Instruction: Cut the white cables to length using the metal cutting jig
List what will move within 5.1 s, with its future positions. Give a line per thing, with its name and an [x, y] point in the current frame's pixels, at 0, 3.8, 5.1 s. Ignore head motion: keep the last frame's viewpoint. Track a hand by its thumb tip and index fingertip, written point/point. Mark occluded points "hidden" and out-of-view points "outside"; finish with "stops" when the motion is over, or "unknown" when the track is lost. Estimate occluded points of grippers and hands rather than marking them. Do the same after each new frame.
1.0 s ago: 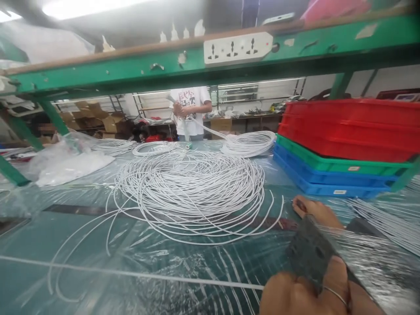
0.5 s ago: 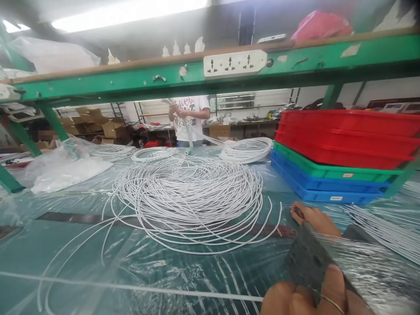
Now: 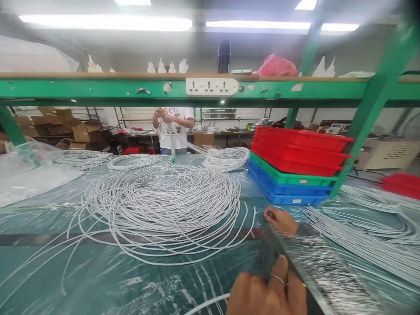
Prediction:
left hand: [285, 279]/[287, 276] [260, 267]/[246, 277] [293, 296]/[298, 298]
right hand: [267, 212]/[268, 215] [277, 217]/[273, 215] [275, 216]/[272, 214]

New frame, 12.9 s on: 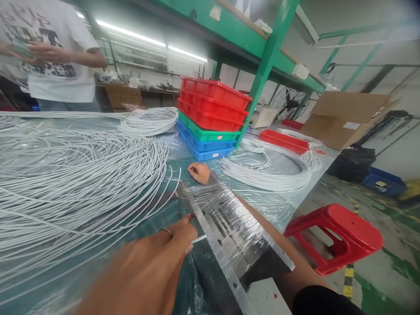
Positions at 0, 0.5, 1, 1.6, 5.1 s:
left hand: [180, 249]/[199, 237] [175, 253]/[194, 238] [169, 261]/[196, 237] [202, 244]/[191, 242] unknown
right hand: [190, 171]/[188, 171] [190, 172]/[188, 170] [191, 172]/[188, 171] [189, 174]/[188, 175] [196, 165]/[194, 162]

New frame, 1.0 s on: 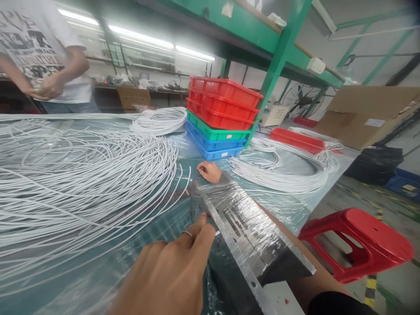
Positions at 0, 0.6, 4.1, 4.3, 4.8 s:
left hand: [187, 257]/[211, 235] [219, 242]/[207, 240] unknown
right hand: [201, 171]/[198, 170] [199, 173]/[197, 174] [206, 164]/[204, 162] [207, 173]/[204, 169] unknown

